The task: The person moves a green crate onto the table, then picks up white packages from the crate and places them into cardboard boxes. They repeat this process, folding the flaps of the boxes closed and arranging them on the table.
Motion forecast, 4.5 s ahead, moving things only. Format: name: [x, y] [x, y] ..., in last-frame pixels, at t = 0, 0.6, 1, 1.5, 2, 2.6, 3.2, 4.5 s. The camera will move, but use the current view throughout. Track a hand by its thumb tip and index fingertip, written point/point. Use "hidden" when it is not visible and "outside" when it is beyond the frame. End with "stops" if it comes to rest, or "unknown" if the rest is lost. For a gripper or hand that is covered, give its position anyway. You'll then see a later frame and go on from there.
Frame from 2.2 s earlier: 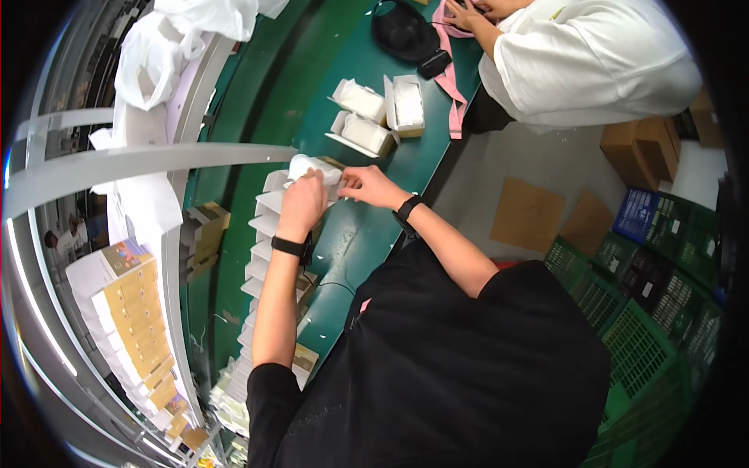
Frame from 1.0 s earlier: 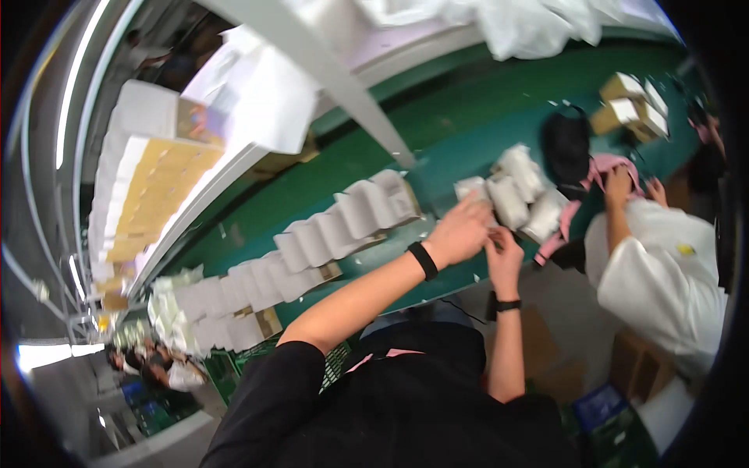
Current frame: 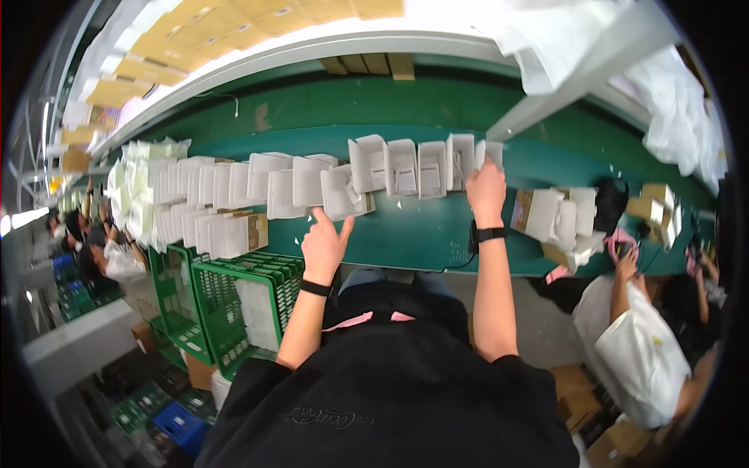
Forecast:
bunch of open cardboard boxes: [446, 165] [430, 171] [421, 202] [318, 257] [260, 240] stops
open cardboard box: [401, 67] [401, 67] [401, 67] [401, 67] [401, 67] [406, 73] [439, 90] [476, 212]
open cardboard box: [377, 63] [377, 63] [377, 63] [377, 63] [377, 63] [377, 63] [423, 84] [446, 206]
left hand: [336, 214]/[316, 205] [389, 188]/[376, 200] [391, 227]/[385, 230] [296, 284]/[293, 289] [238, 267]/[244, 274] [341, 94]/[334, 80] [385, 37]/[375, 32] [394, 210]/[377, 193]
right hand: [474, 171]/[481, 163] [471, 170]/[480, 164] [478, 216]/[489, 213] [374, 264]/[386, 260] [285, 242]/[294, 237] [402, 72]/[411, 53] [443, 76]/[446, 67] [470, 247]/[470, 224]

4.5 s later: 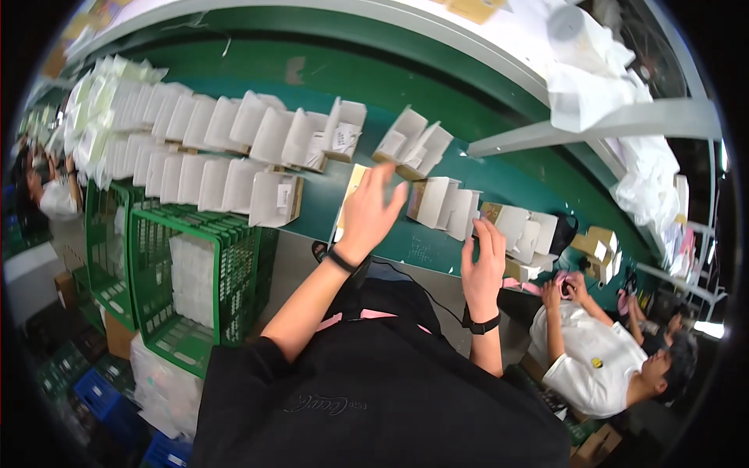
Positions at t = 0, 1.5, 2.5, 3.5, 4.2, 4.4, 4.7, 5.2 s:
open cardboard box: [355, 197] [355, 197] [355, 197] [324, 218] [328, 212] [332, 212] [335, 219] [484, 251]
white wrapped package: hidden hidden [248, 311] [340, 221] [329, 200] [332, 211] [343, 223] [488, 253]
left hand: [396, 189]/[381, 168] [242, 258]/[237, 253] [248, 307]/[256, 274] [303, 227]/[299, 210] [309, 237]/[306, 206] [310, 233]/[312, 203] [325, 247]/[334, 223] [479, 268]/[475, 265]
right hand: [463, 239]/[471, 218] [310, 312]/[311, 304] [246, 301]/[255, 281] [339, 234]/[370, 216] [320, 216]/[351, 197] [330, 214]/[362, 195] [353, 235]/[356, 235] [495, 265]/[491, 268]

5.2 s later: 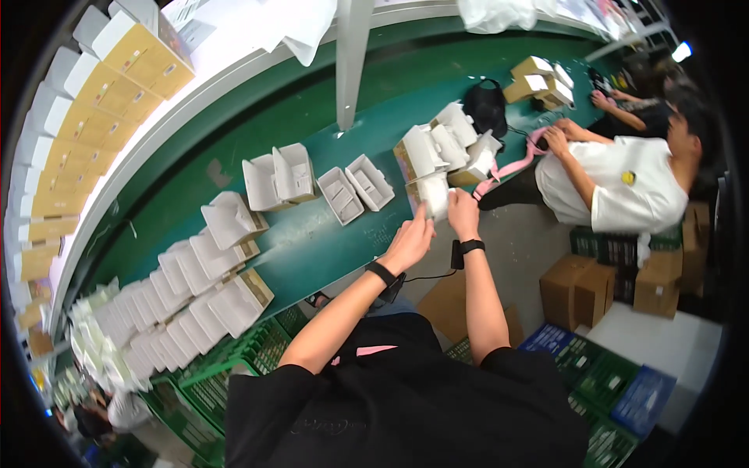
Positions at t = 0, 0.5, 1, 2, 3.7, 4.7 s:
open cardboard box: [370, 183] [384, 198] [325, 394] [314, 439] [353, 263] [405, 190]
open cardboard box: [341, 195] [341, 195] [341, 195] [341, 195] [341, 195] [344, 361]
white wrapped package: hidden hidden [262, 404] [243, 435] [354, 267] hidden
left hand: [427, 222]/[424, 219] [387, 240]/[383, 243] [334, 416]/[333, 417] [312, 462]/[316, 463] [350, 284]/[348, 284] [346, 382]/[335, 373]
right hand: [453, 194]/[455, 198] [484, 243]/[482, 239] [266, 388]/[261, 386] [254, 415]/[233, 408] [376, 258]/[375, 257] [282, 389]/[277, 389]

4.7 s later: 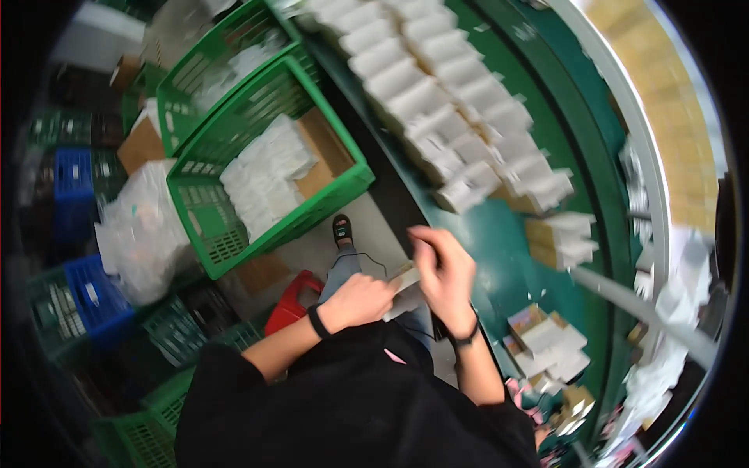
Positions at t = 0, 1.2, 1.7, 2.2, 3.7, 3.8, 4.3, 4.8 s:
open cardboard box: [404, 290] [300, 266] [470, 259] [492, 256] [542, 280] [547, 276] [566, 287] [564, 274]
white wrapped package: hidden [275, 162] [507, 322] [526, 266] [549, 287] [554, 283] [569, 295] [568, 283]
left hand: [388, 301]/[394, 285] [280, 276]/[284, 258] [454, 259]/[468, 241] [498, 255]/[511, 234] [535, 279]/[541, 270] [546, 280]/[550, 271] [571, 287]/[570, 280] [570, 274]/[565, 268]
right hand: [427, 245]/[419, 234] [290, 169]/[303, 149] [536, 335]/[535, 306] [538, 273]/[546, 271] [539, 307]/[552, 305] [536, 329]/[550, 328] [533, 369]/[526, 367] [545, 366]/[545, 359]

